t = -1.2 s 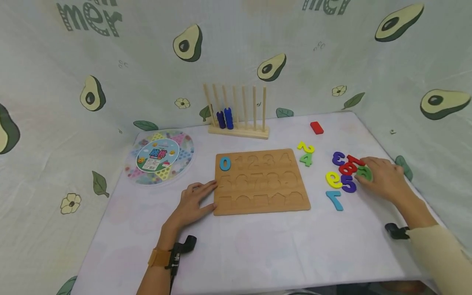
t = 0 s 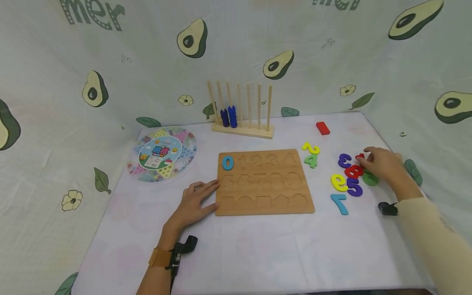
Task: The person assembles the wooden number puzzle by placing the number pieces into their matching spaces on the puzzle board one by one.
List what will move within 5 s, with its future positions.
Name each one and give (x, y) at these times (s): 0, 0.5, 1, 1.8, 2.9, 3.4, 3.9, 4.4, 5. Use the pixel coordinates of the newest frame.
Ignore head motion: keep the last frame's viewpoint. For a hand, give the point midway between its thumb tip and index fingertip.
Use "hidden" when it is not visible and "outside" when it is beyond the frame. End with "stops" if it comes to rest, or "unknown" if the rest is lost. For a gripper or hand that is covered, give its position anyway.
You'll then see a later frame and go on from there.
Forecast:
red number 1 piece: (361, 157) (360, 160) (361, 159) (355, 154) (336, 154) (328, 156) (319, 157) (311, 157) (299, 158)
right hand: (368, 158) (367, 158) (367, 161) (361, 157) (342, 156) (333, 159) (324, 159) (316, 159) (303, 159)

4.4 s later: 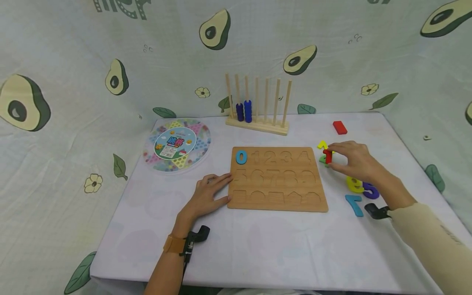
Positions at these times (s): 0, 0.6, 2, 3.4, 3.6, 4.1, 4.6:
red number 1 piece: (328, 156) (315, 156) (293, 156) (269, 155) (266, 156) (260, 158) (255, 159)
right hand: (333, 158) (320, 158) (296, 158) (270, 158) (268, 158) (262, 160) (256, 161)

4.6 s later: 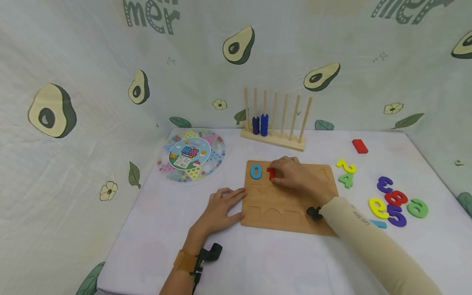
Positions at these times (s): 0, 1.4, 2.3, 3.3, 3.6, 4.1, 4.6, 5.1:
yellow number 2 piece: (347, 166) (347, 166) (347, 166) (347, 163) (347, 164) (348, 164) (342, 165) (333, 168)
right hand: (273, 175) (291, 175) (350, 167) (351, 165) (351, 167) (352, 167) (344, 168) (334, 171)

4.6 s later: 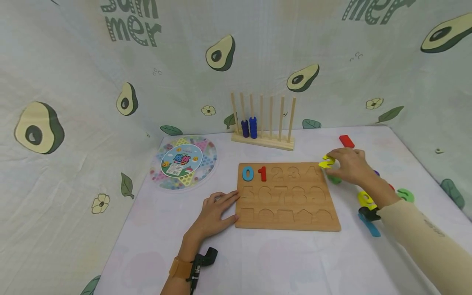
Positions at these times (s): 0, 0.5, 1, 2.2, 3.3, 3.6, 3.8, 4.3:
yellow number 2 piece: (327, 161) (318, 165) (308, 168) (289, 172) (280, 172) stops
right hand: (331, 165) (321, 168) (311, 171) (292, 174) (283, 174) stops

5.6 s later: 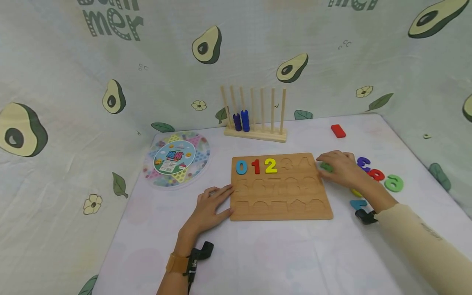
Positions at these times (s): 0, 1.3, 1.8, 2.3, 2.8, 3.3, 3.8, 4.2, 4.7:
purple number 3 piece: (364, 164) (363, 163) (361, 164) (350, 158) (353, 164) (352, 164) (346, 162) (337, 161) (327, 161)
right hand: (321, 168) (366, 163) (363, 167) (355, 161) (358, 166) (358, 167) (352, 164) (343, 164) (332, 164)

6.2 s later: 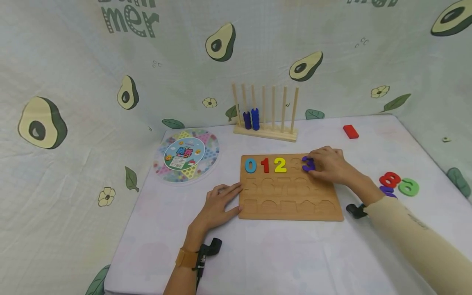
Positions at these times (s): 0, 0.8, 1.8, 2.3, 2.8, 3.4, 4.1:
purple number 3 piece: (309, 164) (299, 164) stops
right hand: (311, 166) (303, 166) (299, 165) (299, 166) (310, 166) (340, 174) (348, 168)

